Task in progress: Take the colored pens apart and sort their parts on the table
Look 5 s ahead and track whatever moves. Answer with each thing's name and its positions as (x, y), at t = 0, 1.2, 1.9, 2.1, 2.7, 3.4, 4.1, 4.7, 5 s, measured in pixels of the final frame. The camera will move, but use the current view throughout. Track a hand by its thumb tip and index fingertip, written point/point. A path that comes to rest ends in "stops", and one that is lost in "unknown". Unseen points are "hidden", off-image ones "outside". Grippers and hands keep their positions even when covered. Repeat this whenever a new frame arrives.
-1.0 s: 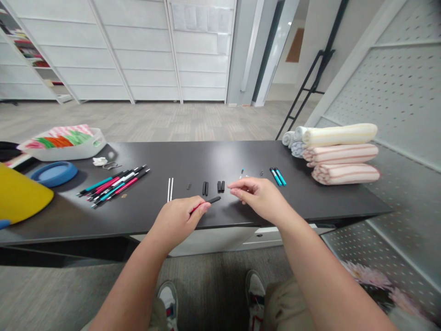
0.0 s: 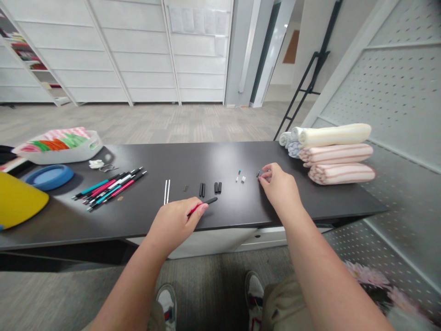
pink pen barrel: (194, 211) hidden hidden hidden hidden (189, 202) (196, 198) (205, 206) (207, 206)
black rubber pen grip: (212, 200) hidden (213, 203) (212, 202) (214, 204) (230, 192) (221, 191) (221, 187) (221, 187)
black pen front tube: hidden hidden hidden hidden hidden (195, 190) (205, 191) (215, 205) (221, 205)
left hand: (204, 206)/(200, 214) (211, 209)/(206, 213) (216, 204)/(200, 216) (217, 205)/(197, 215) (215, 207)/(203, 215) (195, 199)/(197, 195) (199, 200)/(200, 190) (206, 210)/(208, 206) (206, 209)/(206, 212)
right hand: (263, 178)/(264, 171) (211, 203)/(214, 213) (216, 196)/(213, 204) (216, 196)/(216, 204) (215, 198)/(220, 209) (225, 191)/(227, 192) (226, 191)/(224, 189) (214, 200)/(223, 214) (214, 203)/(220, 213)

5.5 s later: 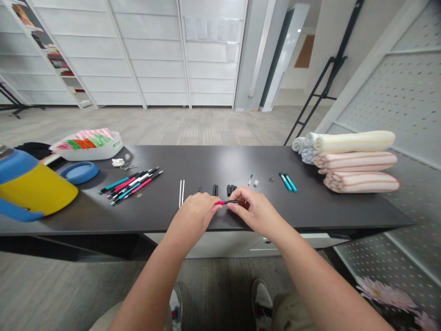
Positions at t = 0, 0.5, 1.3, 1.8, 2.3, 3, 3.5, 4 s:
pink pen barrel: (218, 203) (218, 203) (219, 203) hidden hidden (197, 196) (202, 198) (201, 198)
black pen front tube: (232, 201) (233, 203) (233, 201) (234, 198) (242, 191) (233, 195) (221, 194) (219, 193)
small pen spring: hidden hidden hidden hidden (217, 192) (209, 182) (214, 188) (214, 188)
white ink refill: hidden hidden hidden (224, 199) (213, 194) (205, 185) (210, 190) (211, 191)
left hand: (220, 207)/(220, 206) (220, 206)/(219, 205) (220, 206)/(218, 207) (215, 204)/(222, 199) (209, 197)/(208, 201) (203, 192)/(204, 196) (207, 195)/(207, 199) (208, 195)/(207, 200)
right hand: (228, 204)/(229, 203) (229, 203)/(228, 207) (228, 205)/(227, 205) (232, 201)/(229, 199) (238, 193)/(233, 191) (230, 194)/(227, 195) (221, 198)/(219, 196) (221, 199)/(219, 199)

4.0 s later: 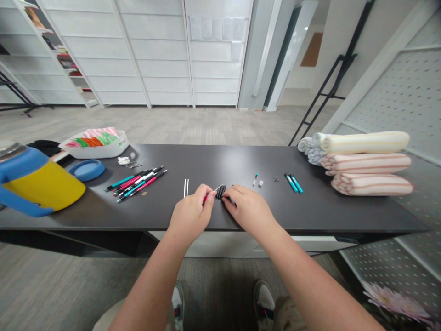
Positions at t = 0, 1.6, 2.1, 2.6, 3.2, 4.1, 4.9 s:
pink pen barrel: (205, 198) hidden hidden hidden (176, 198) (164, 198) (174, 200)
small pen spring: (218, 188) (251, 175) (214, 191) (205, 191) hidden hidden hidden
white ink refill: (215, 190) hidden hidden hidden (187, 185) (188, 193) (181, 200)
right hand: (226, 199)/(223, 199) (255, 180)/(252, 179) (220, 193)/(219, 194) (209, 192)/(210, 193) (201, 194)/(202, 186) (198, 199)/(196, 201) (186, 211)/(184, 209)

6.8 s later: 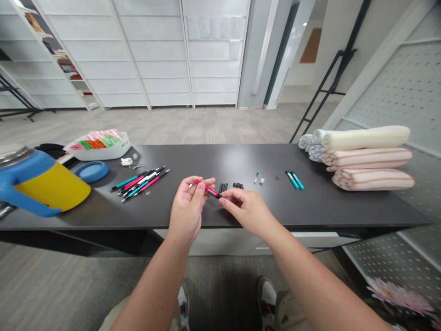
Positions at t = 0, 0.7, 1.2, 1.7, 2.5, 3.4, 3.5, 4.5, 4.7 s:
pink pen barrel: (207, 189) (227, 186) (223, 189) (227, 184) (248, 184) (260, 182) (270, 179) hidden hidden
small white pen clicker piece: hidden hidden hidden hidden (218, 193) hidden hidden (265, 175) (265, 175)
left hand: (206, 183)/(201, 182) (217, 191)/(222, 190) (229, 198)/(231, 198) (228, 194)/(227, 195) (226, 195)/(229, 195) (228, 199)/(227, 194) (227, 198)/(228, 195) (228, 198)/(229, 200) (228, 197)/(229, 200)
right hand: (220, 201)/(219, 201) (236, 184)/(236, 181) (227, 189)/(227, 184) (233, 182)/(233, 178) (238, 181)/(236, 178) (245, 181)/(245, 183) (255, 180)/(255, 182) unknown

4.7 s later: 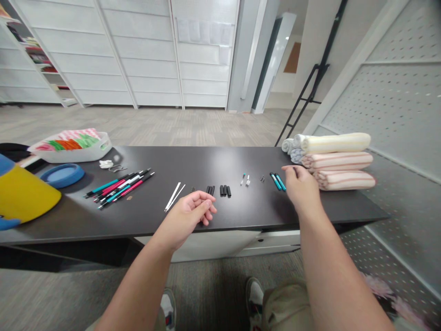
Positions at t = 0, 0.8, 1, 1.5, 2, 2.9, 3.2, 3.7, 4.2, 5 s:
pink pen barrel: hidden (258, 184) (260, 183) (259, 183) (259, 183) (263, 183) (265, 183) (230, 205) (231, 204) (264, 187)
small white pen clicker piece: (249, 177) (250, 178) (250, 178) (250, 178) (250, 179) (255, 182) (256, 184) (238, 191) (212, 202) (250, 191)

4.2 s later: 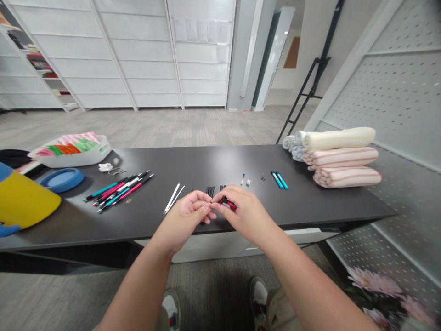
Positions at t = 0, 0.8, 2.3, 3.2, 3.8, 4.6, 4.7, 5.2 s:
pink pen barrel: (230, 205) (265, 186) (299, 177) (286, 178) hidden hidden hidden (286, 180)
small white pen clicker piece: (211, 204) (250, 190) (250, 183) stops
pink pen with black grip: (134, 188) (134, 188) (134, 188) (134, 188) (136, 190) (137, 193) (139, 193) (210, 199)
left hand: (215, 204)/(212, 204) (215, 203)/(213, 207) (213, 202)/(213, 207) (214, 207)/(213, 207) (149, 189)/(148, 188) (138, 196)/(135, 198) (137, 196)/(134, 198) (199, 204)/(204, 201)
right hand: (214, 205)/(213, 207) (254, 188)/(256, 190) (296, 178)/(299, 176) (287, 176)/(286, 175) (279, 169)/(288, 157) (268, 173)/(267, 175) (264, 174)/(262, 176) (234, 193)/(234, 206)

